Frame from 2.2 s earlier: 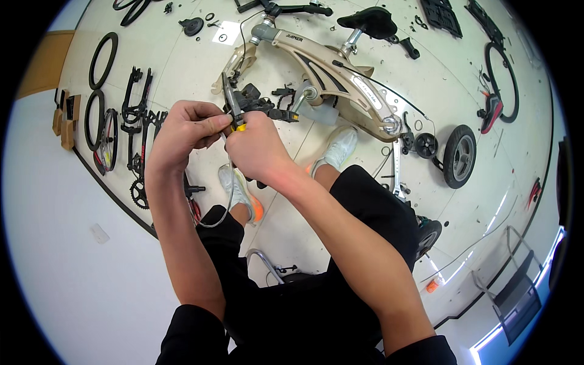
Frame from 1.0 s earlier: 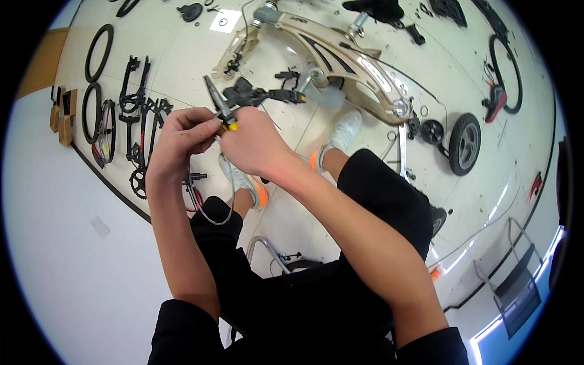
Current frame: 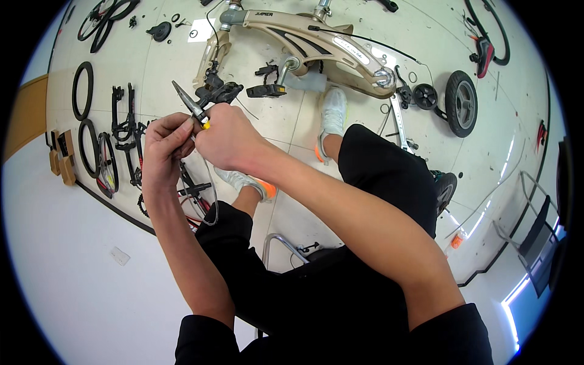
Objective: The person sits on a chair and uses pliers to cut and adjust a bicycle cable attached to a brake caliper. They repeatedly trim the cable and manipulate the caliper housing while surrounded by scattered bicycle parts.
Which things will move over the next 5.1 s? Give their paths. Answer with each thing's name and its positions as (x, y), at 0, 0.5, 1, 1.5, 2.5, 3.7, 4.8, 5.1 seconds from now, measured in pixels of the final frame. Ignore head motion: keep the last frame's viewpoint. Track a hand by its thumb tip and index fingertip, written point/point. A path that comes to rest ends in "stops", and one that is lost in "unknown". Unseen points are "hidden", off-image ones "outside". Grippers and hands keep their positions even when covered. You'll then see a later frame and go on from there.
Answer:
yellow-handled needle-nose pliers: (199, 114) (199, 118) (198, 123) (201, 128) (197, 165) (198, 153) (234, 130) (238, 154)
coiled silver brake cable: (215, 201) (214, 204) (214, 206) (222, 190) (216, 224) (222, 232) (241, 200) (257, 214)
black brake caliper: (219, 92) (217, 97) (217, 102) (218, 110) (191, 144) (199, 125) (242, 121) (239, 135)
left hand: (188, 124)/(197, 130) (189, 130)/(196, 133) (191, 134)/(197, 136) (192, 140)/(192, 137) (182, 177)/(188, 173) (180, 160)/(189, 158) (223, 140)/(226, 140) (229, 166)/(234, 167)
right hand: (206, 135)/(211, 139) (203, 138)/(208, 141) (209, 147)/(215, 149) (217, 151)/(224, 155) (221, 182)/(213, 178) (202, 168)/(200, 175) (232, 148)/(242, 150) (252, 171)/(258, 161)

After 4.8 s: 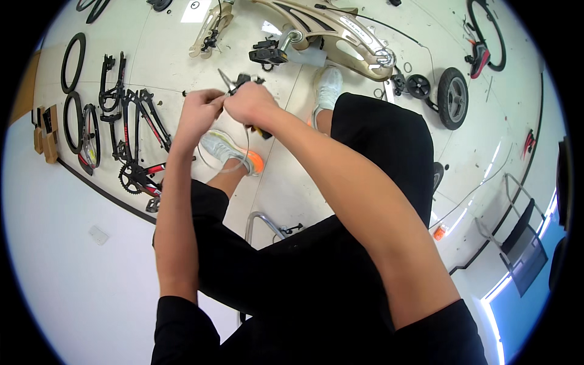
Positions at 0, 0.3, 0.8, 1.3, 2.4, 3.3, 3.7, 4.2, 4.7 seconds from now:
yellow-handled needle-nose pliers: (235, 90) (236, 115) (260, 236) (364, 362) (382, 363) (382, 360) (386, 355) (385, 360) (262, 259)
coiled silver brake cable: (234, 164) (249, 180) (270, 295) outside outside outside outside outside (278, 308)
black brake caliper: (245, 81) (240, 95) (239, 224) (351, 362) (377, 354) (372, 351) (374, 345) (371, 352) (244, 253)
left hand: (222, 99)/(225, 100) (226, 125)/(230, 128) (233, 268)/(233, 254) outside outside outside outside outside (245, 287)/(245, 275)
right hand: (231, 107)/(240, 112) (250, 133)/(256, 124) (279, 254)/(282, 245) outside/(341, 356) (386, 364)/outside (383, 361)/(365, 361) (381, 358)/(372, 356) (374, 360)/(368, 360) (279, 272)/(271, 272)

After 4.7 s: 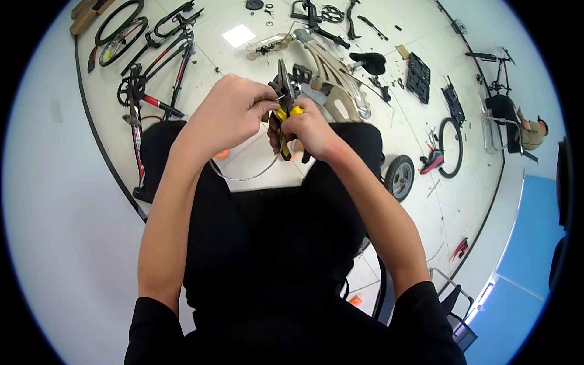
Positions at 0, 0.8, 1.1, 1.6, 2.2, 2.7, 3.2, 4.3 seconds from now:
yellow-handled needle-nose pliers: (287, 104) (269, 80) (266, 82) (268, 79) (267, 80) (267, 79) (267, 81) (279, 75)
coiled silver brake cable: (251, 177) hidden hidden hidden hidden hidden hidden (271, 65)
black brake caliper: (287, 88) (268, 70) (262, 72) (263, 70) (260, 69) (260, 66) (261, 68) (277, 64)
left hand: (267, 109)/(272, 104) (250, 74)/(253, 74) (243, 78)/(248, 78) (245, 81)/(248, 81) (245, 81)/(248, 80) (244, 78)/(247, 76) (244, 78)/(245, 77) (260, 69)/(263, 72)
right hand: (282, 129)/(274, 129) (267, 88)/(264, 91) (263, 92)/(261, 93) (263, 90)/(261, 91) (264, 90)/(261, 90) (262, 90)/(259, 88) (266, 91)/(262, 88) (276, 85)/(268, 81)

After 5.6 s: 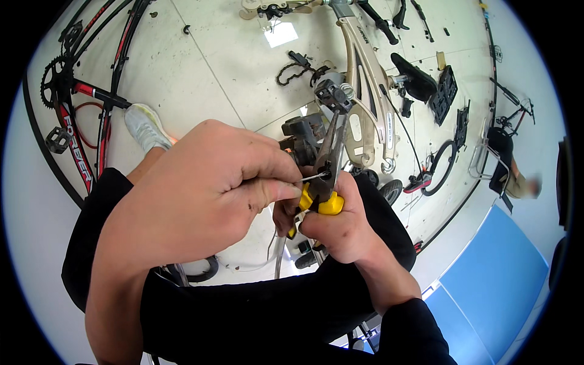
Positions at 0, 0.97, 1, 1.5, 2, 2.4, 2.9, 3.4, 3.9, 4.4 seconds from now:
yellow-handled needle-nose pliers: (322, 186) (313, 185) (312, 186) (309, 184) (306, 187) (297, 175) (282, 165) (271, 151) (256, 170) (303, 104)
coiled silver brake cable: (310, 178) (302, 176) (303, 177) (300, 177) (300, 180) (292, 164) (271, 152) (250, 139) (228, 126) (175, 121)
black brake caliper: (304, 135) (301, 133) (302, 133) (293, 137) (289, 131) (282, 130) (262, 111) (257, 113) (251, 114) (216, 75)
left hand: (278, 198)/(284, 187) (264, 193)/(274, 192) (263, 195)/(274, 193) (259, 198)/(267, 191) (254, 202)/(268, 194) (241, 186)/(249, 182) (231, 178)/(230, 174) (235, 152)/(235, 154) (206, 145)/(210, 146) (169, 91)/(171, 101)
right hand: (300, 224)/(288, 210) (294, 217)/(283, 203) (294, 217)/(283, 204) (289, 222)/(274, 200) (291, 235)/(272, 201) (283, 214)/(271, 196) (259, 194)/(252, 174) (260, 188)/(243, 164) (264, 208)/(233, 186) (300, 119)/(297, 113)

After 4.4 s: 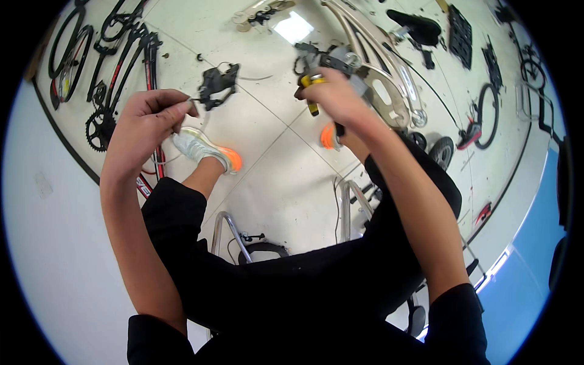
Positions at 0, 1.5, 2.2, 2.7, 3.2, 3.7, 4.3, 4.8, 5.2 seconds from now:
yellow-handled needle-nose pliers: (308, 84) hidden (298, 129) stops
coiled silver brake cable: (201, 123) (223, 177) (238, 220) (258, 205) (240, 201) (251, 201) (227, 209) (219, 230) (213, 226)
black brake caliper: (218, 85) (269, 179) (293, 197) (272, 129) (262, 121) (254, 119) (266, 148) (305, 196) (318, 227)
left hand: (189, 105)/(195, 111) (210, 186)/(212, 188) (211, 221)/(224, 219) (233, 178)/(238, 178) (221, 178)/(228, 178) (248, 166)/(254, 168) (218, 174)/(228, 176) (229, 197)/(226, 194) (186, 181)/(202, 176)
right hand: (308, 96)/(308, 93) (293, 195)/(273, 161) (297, 187)/(279, 170) (292, 151)/(277, 92) (284, 147)/(270, 110) (280, 150)/(264, 117) (269, 169)/(266, 142) (281, 186)/(276, 175) (305, 237)/(281, 252)

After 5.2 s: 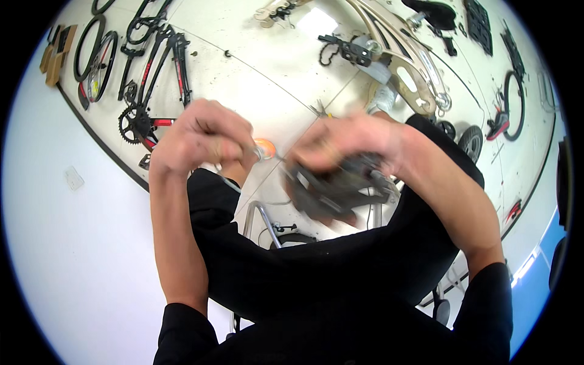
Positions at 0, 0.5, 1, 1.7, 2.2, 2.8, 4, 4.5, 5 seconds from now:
coiled silver brake cable: (239, 190) (229, 82) (229, 64) (377, 338) outside outside (352, 358) (346, 355) (344, 351)
black brake caliper: (338, 185) (328, 76) (336, 88) (366, 166) outside hidden hidden hidden hidden
left hand: (215, 146)/(230, 144) (220, 91)/(230, 81) (216, 78)/(236, 75) (380, 350)/(399, 316) outside outside (347, 363)/(357, 352) (364, 358)/(371, 352) (352, 341)/(356, 331)
right hand: (322, 185)/(302, 211) (317, 70)/(322, 71) (332, 83)/(344, 84) (430, 360)/(463, 357) outside outside (392, 358)/(386, 360) (379, 343)/(376, 332) (382, 350)/(378, 336)

